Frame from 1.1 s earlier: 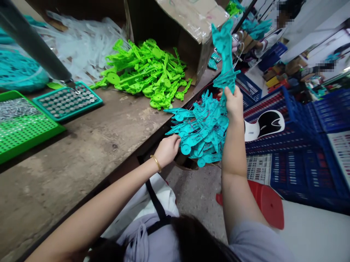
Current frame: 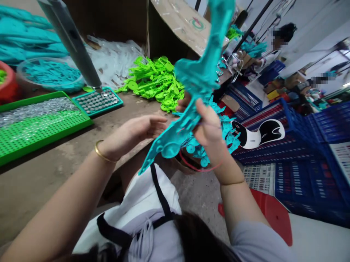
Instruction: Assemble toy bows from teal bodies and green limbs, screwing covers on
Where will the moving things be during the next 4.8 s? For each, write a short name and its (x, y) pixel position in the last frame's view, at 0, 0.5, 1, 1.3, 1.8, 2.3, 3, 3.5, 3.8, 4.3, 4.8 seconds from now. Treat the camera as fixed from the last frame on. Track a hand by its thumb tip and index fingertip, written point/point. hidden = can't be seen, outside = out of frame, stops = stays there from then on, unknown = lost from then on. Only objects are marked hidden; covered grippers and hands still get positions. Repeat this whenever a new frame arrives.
teal toy bow body with LED wires: (197, 80) (41, 156) (28, 144) (36, 152) outside outside (8, 118) (4, 118) (5, 120) (5, 120) outside
left hand: (158, 121)/(167, 123) (94, 195)/(98, 184) (96, 179)/(98, 176) (87, 188)/(86, 186) outside (54, 143)/(51, 146) (68, 146)/(64, 142) (66, 144)/(63, 144) (65, 144)/(62, 141) (66, 144)/(62, 145) (63, 144)/(60, 145)
right hand: (194, 96)/(184, 96) (133, 183)/(130, 173) (150, 134)/(146, 131) (149, 168)/(142, 166) (118, 139)/(116, 137) (107, 107)/(105, 108) (54, 146)/(53, 148) (90, 109)/(92, 111) (53, 145)/(54, 145) (96, 108)/(95, 106) (92, 107)/(92, 109)

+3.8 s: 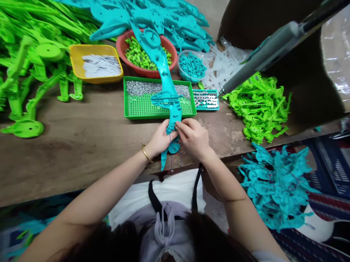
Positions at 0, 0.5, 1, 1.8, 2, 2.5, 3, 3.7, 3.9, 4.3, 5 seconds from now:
teal toy bow body with LED wires: (167, 97) (167, 96) (166, 95) (170, 94) (151, 88) (79, 120) (136, 161) (163, 146) (161, 144) (168, 147) (169, 151)
left hand: (185, 132)/(178, 124) (184, 132)/(176, 127) (184, 132)/(176, 126) (180, 132)/(178, 124) (174, 133)/(169, 123) (132, 170)/(127, 145) (171, 178)/(164, 169) (131, 162)/(125, 144) (133, 162)/(130, 144) (116, 146)/(110, 134) (102, 94)/(97, 97)
right hand: (177, 127)/(174, 125) (200, 105)/(198, 102) (199, 104)/(196, 104) (172, 125)/(181, 122) (174, 141)/(175, 129) (266, 236)/(225, 204) unknown

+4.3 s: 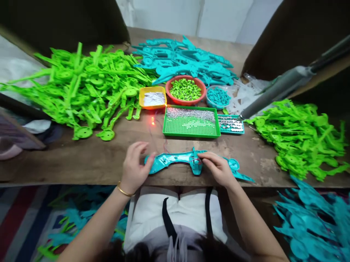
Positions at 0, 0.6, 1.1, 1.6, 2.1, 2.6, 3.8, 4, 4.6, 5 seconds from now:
left hand: (154, 153)/(152, 144) (151, 116)/(148, 117) (181, 133)/(176, 124) (185, 137)/(181, 137) (194, 156)/(194, 153) (189, 157)/(190, 158) (190, 160)/(190, 161) (192, 163)/(191, 160) (178, 155)/(177, 157) (177, 155)/(177, 157)
right hand: (203, 159)/(197, 157) (200, 165)/(194, 162) (201, 146)/(200, 136) (285, 148)/(289, 140) (232, 148)/(228, 145) (216, 158)/(214, 158) (208, 154)/(206, 155) (203, 159)/(202, 160) (200, 163)/(195, 162) (199, 163)/(195, 163)

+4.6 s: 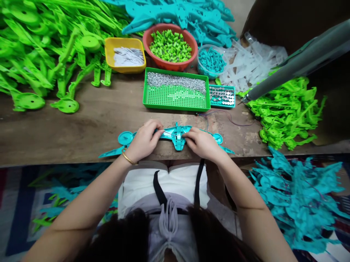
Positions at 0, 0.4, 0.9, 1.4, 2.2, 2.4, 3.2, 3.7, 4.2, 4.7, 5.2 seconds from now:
teal toy bow body with LED wires: (178, 135) (178, 136) (177, 136) (177, 135) (178, 137) (179, 136) (183, 129) (191, 135) (193, 138) (193, 136) (194, 141)
left hand: (162, 130)/(162, 133) (162, 130)/(162, 133) (161, 129)/(160, 132) (158, 126)/(157, 130) (173, 133)/(173, 135) (174, 137)/(175, 138) (145, 133)/(146, 133) (158, 139)/(159, 139) (123, 122)/(120, 122) (130, 130)/(129, 129) (132, 136)/(129, 133)
right hand: (187, 138)/(182, 137) (185, 138)/(182, 139) (188, 146)/(182, 141) (189, 145)/(181, 141) (188, 132)/(186, 131) (188, 132)/(186, 132) (195, 125)/(189, 122) (216, 130)/(213, 127) (228, 140)/(225, 131) (216, 135)/(214, 133) (219, 138)/(220, 141)

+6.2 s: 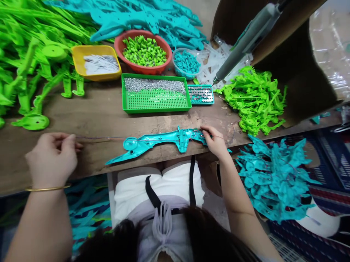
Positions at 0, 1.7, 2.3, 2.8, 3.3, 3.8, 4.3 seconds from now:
green plastic bow limb: hidden (28, 108) (70, 116) (96, 133) (117, 131) (109, 138) (110, 140)
left hand: (75, 140)/(73, 139) (28, 78)/(25, 74) (50, 107)/(38, 101) (125, 144)/(124, 133) (141, 145)/(142, 135) (121, 143)/(121, 138) (95, 139)/(101, 140)

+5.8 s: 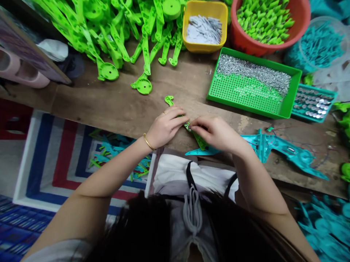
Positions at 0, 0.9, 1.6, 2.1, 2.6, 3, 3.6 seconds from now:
green plastic bow limb: (185, 123) (183, 128) (182, 130) stops
left hand: (183, 123)/(190, 120) (180, 126)/(185, 125) (179, 124)/(179, 124) (177, 127)/(185, 131) (178, 127)/(184, 129) (182, 126)/(184, 128) (181, 127)/(182, 129)
right hand: (193, 127)/(189, 130) (192, 134)/(190, 137) (194, 137)/(192, 139) (190, 131)/(190, 132) (193, 137)/(191, 138) (194, 135)/(193, 136) (193, 139)/(192, 140)

